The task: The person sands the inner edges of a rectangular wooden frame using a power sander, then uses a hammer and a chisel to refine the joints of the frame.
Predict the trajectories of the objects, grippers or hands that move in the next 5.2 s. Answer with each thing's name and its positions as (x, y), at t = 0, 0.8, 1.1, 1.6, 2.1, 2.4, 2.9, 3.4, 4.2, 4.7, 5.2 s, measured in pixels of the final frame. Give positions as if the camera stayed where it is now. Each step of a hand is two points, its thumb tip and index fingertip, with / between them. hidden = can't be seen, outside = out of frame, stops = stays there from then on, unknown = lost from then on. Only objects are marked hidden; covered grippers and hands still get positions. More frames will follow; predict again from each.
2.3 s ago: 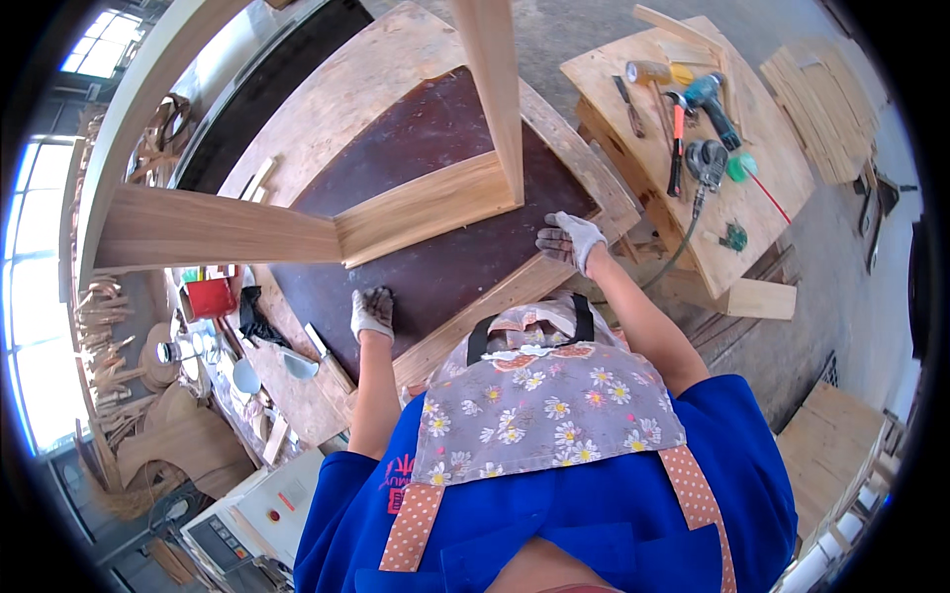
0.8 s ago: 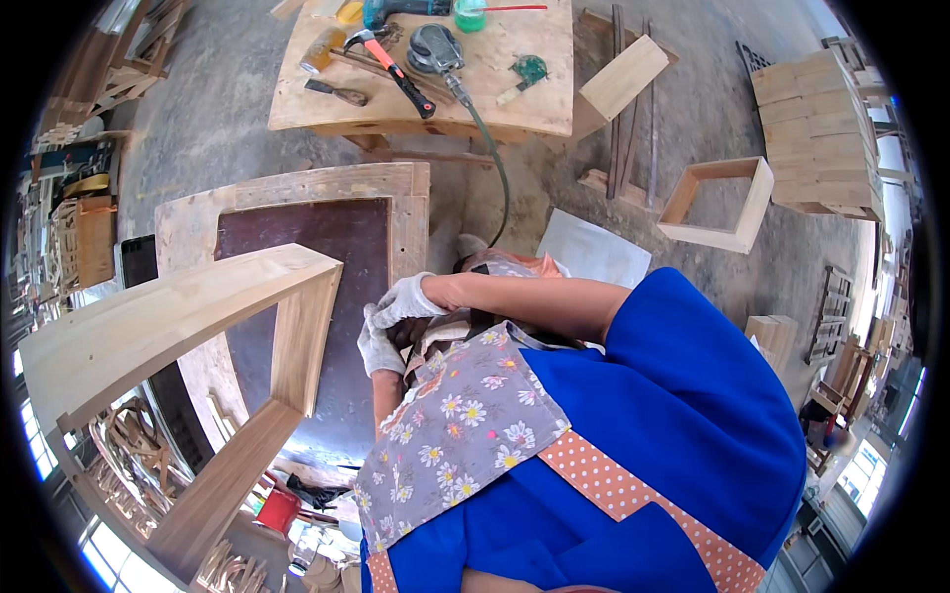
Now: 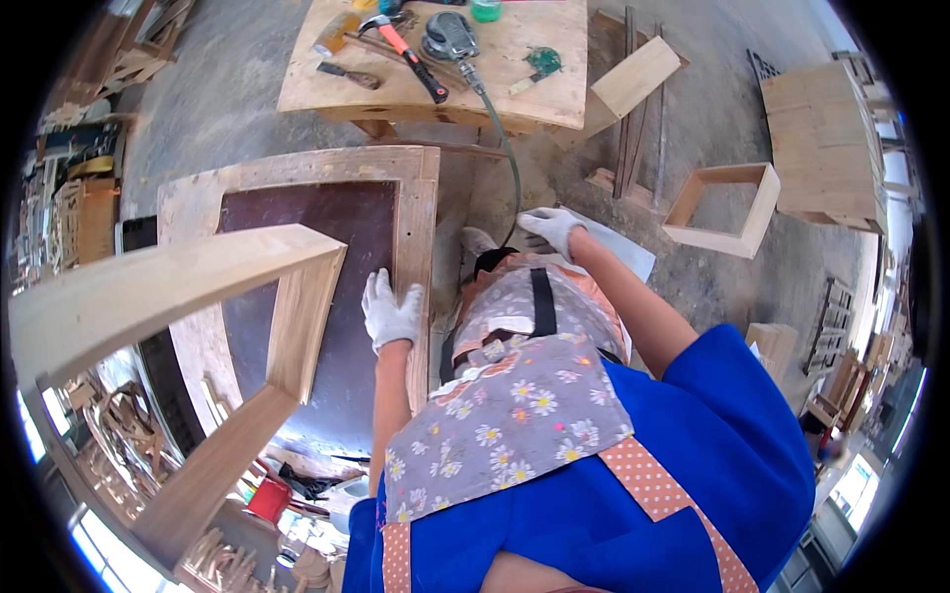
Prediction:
narrow-sided wooden frame: (186, 371) (186, 371) (186, 371) (186, 371) (186, 371) (186, 371) (186, 371) (186, 371) (186, 371) (186, 371) (213, 370)
deep dovetailed wooden frame: (631, 85) (631, 85) (631, 85) (630, 78) (629, 87) (671, 93) (750, 82) (766, 104) (751, 90) (755, 128) (805, 126)
left hand: (415, 290)/(381, 272) (413, 292)/(376, 281) (425, 285)/(364, 302) (431, 284)/(361, 308) (426, 290)/(357, 313) (433, 290)/(390, 298) (723, 64)/(712, 71) (776, 105)/(770, 101) (747, 102)/(740, 88) (216, 270)/(242, 218) (89, 497)/(74, 467)
right hand: (519, 222)/(518, 224) (610, 148)/(625, 145) (587, 123)/(599, 99) (595, 126)/(593, 104) (635, 93)/(632, 102) (704, 62)/(691, 65) (806, 75)/(788, 67) (840, 121)/(825, 101) (805, 136)/(819, 104) (800, 146)/(799, 117) (827, 149)/(820, 116)

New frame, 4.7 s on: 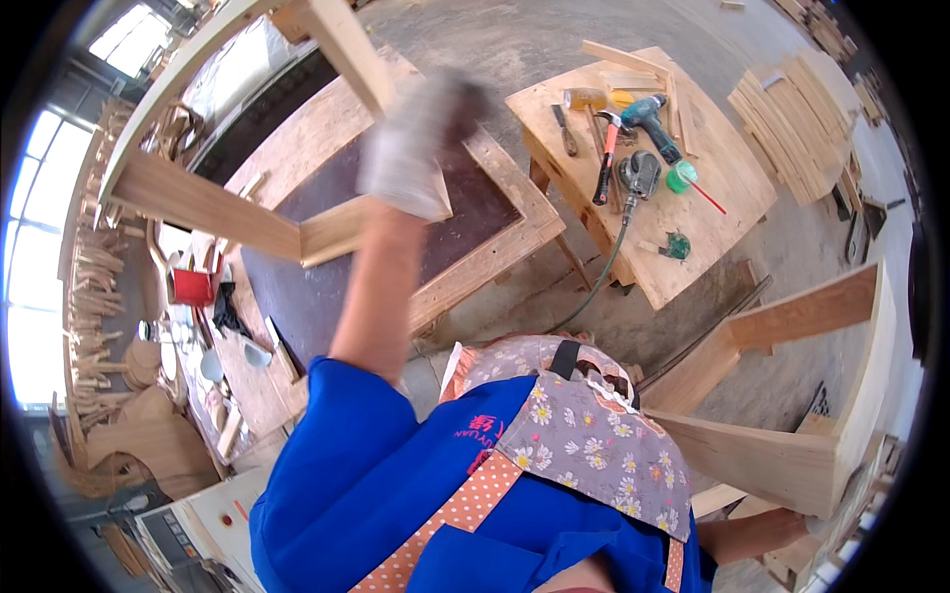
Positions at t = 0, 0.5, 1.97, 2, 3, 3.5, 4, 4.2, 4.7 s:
narrow-sided wooden frame: (267, 133) (280, 163) (201, 175) stops
deep dovetailed wooden frame: (772, 393) (811, 417) (381, 83) (373, 73) (352, 32) (415, 53) (417, 76) (374, 10) (374, 10)
left hand: (427, 89)/(463, 91) (144, 71)/(161, 51) (156, 172)/(160, 145) (162, 173)/(160, 144) (292, 56)/(254, 29) (233, 89)/(215, 50) (200, 107)/(176, 98) (246, 121)/(218, 99) (604, 250)/(594, 240)
right hand: (795, 412)/(811, 395) (815, 426)/(828, 403) outside outside outside outside (629, 183)/(626, 188) (611, 208)/(615, 217) (592, 186)/(615, 170)

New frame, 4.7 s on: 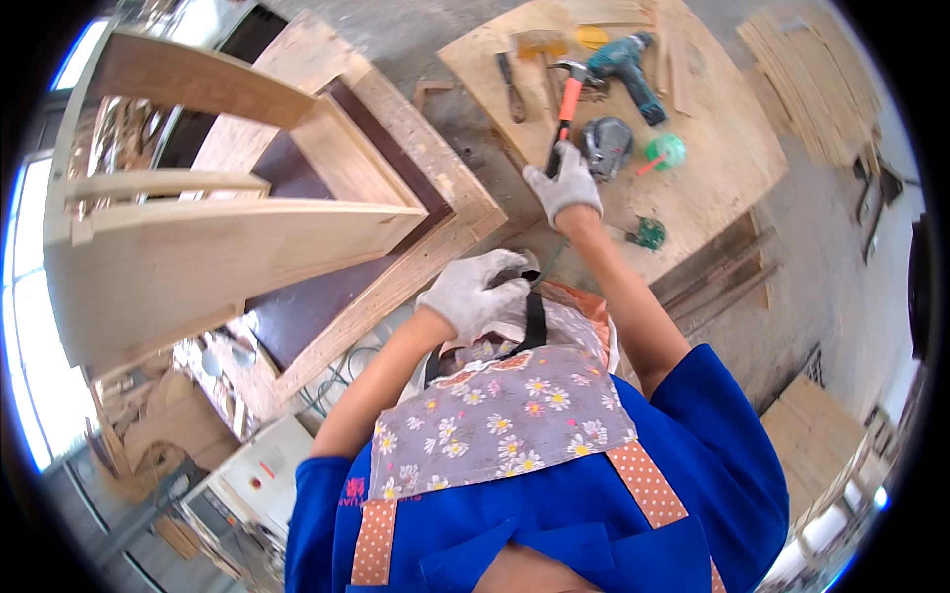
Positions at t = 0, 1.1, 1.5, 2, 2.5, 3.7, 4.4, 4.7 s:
orange-handled claw hammer: (567, 113) (745, 18) hidden hidden hidden hidden hidden hidden
wooden-handled chisel: hidden (262, 342) (166, 329) (76, 364) (79, 358) (62, 397) (62, 419) (64, 408)
left hand: (522, 289)/(518, 264) (283, 352)/(276, 356) (179, 351)/(176, 330) (109, 370)/(70, 328) (108, 370)/(74, 322) (100, 361)/(65, 314) (101, 361)/(66, 317) (105, 356)/(70, 309)
right hand: (537, 172)/(569, 148) (744, 53)/(674, 47) unknown

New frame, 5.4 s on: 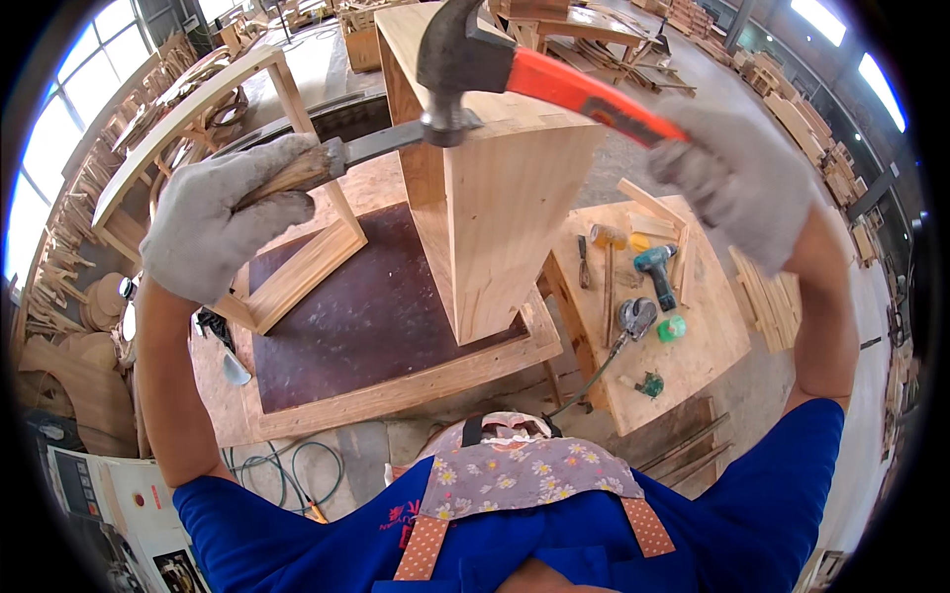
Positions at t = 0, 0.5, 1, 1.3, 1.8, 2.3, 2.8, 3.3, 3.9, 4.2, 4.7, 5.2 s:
deep dovetailed wooden frame: (479, 163) (479, 163) (479, 163) (479, 163) (479, 163) (449, 147) (464, 109) (474, 204) (448, 222) (449, 217) (467, 217) (469, 258)
orange-handled claw hammer: (579, 93) (725, 18) (805, 148) (823, 284) (742, 363) (682, 371) (692, 365) stops
wooden-handled chisel: (346, 154) (344, 151) (244, 172) (314, 343) (332, 356) (317, 366) stops
left hand: (291, 207)/(297, 141) (293, 211)/(298, 142) (248, 223)/(248, 200) (318, 353)/(312, 361) (315, 340)/(301, 335) (365, 16)/(397, 29) (416, 96)/(423, 55) (476, 309)/(475, 260) (456, 353)/(458, 326) (462, 349)/(463, 322) (454, 345)/(454, 315) (435, 350)/(423, 315)
right hand: (675, 142)/(669, 149) (722, 96)/(705, 117) (822, 208)/(789, 235) (824, 307)/(801, 312) (726, 368)/(727, 371) (676, 389)/(680, 389) (695, 292)/(691, 288) (558, 109)/(561, 64) (535, 134)/(515, 124) (506, 157)/(505, 116) (548, 169)/(543, 133) (639, 243)/(596, 227)

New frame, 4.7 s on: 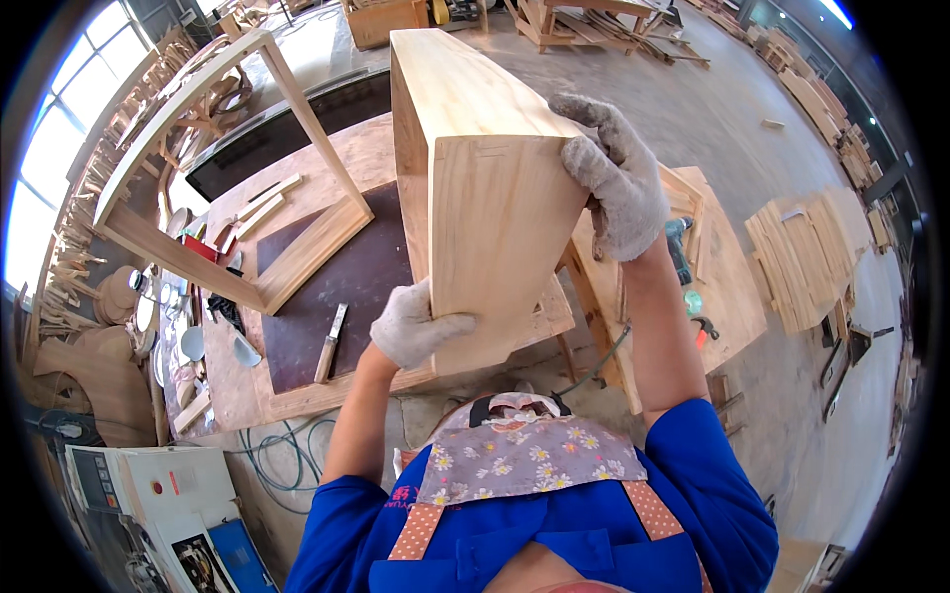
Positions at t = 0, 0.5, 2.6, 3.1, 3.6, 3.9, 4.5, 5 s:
deep dovetailed wooden frame: (482, 193) (484, 234) (525, 297) (540, 288) (530, 231) (501, 256) (484, 254) (417, 246)
left hand: (472, 322)/(471, 292) (453, 328)/(440, 292) unknown
right hand: (569, 145)/(561, 109) (657, 221)/(613, 203) (672, 237)/(634, 229) (708, 239)/(671, 230) (658, 156)/(633, 161) (610, 177)/(588, 193) (592, 174)/(570, 183) (548, 239)/(518, 243)

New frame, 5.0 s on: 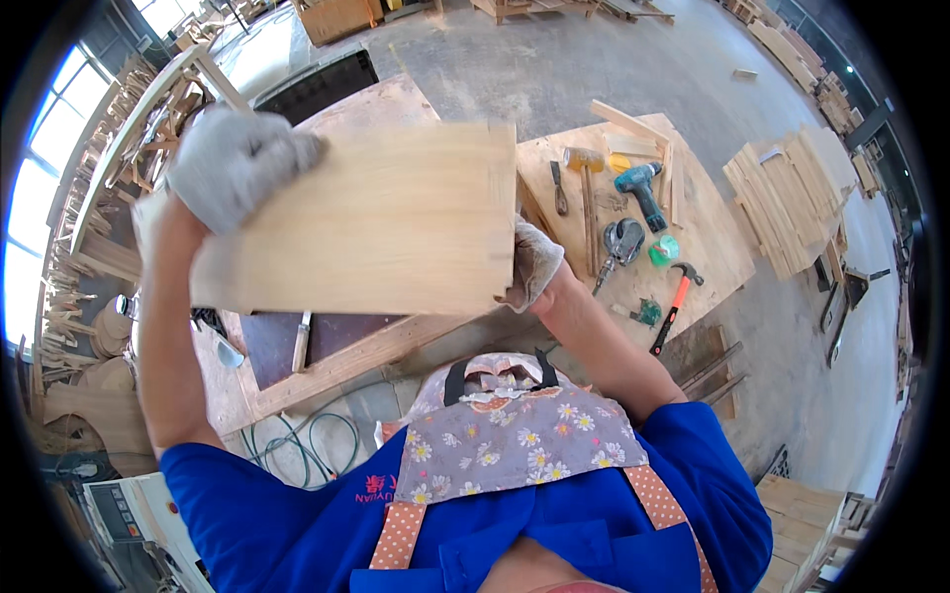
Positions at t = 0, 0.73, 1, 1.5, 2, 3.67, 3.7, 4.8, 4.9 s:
deep dovetailed wooden frame: (364, 222) (324, 148) (350, 145) (366, 123) (361, 123) (292, 224) (293, 225) (345, 105) (344, 97)
left hand: (294, 137)/(272, 165) (279, 27)/(246, 69) outside/(274, 26) outside outside (188, 77)/(214, 44) (189, 76)/(217, 41) outside outside
right hand: (503, 198)/(471, 207) (444, 170)/(448, 107) (431, 209)/(448, 139) (456, 168)/(472, 129) (606, 272)/(603, 282) (524, 316)/(529, 319) (523, 318)/(528, 320) (549, 341)/(550, 344) (553, 342)/(554, 344)

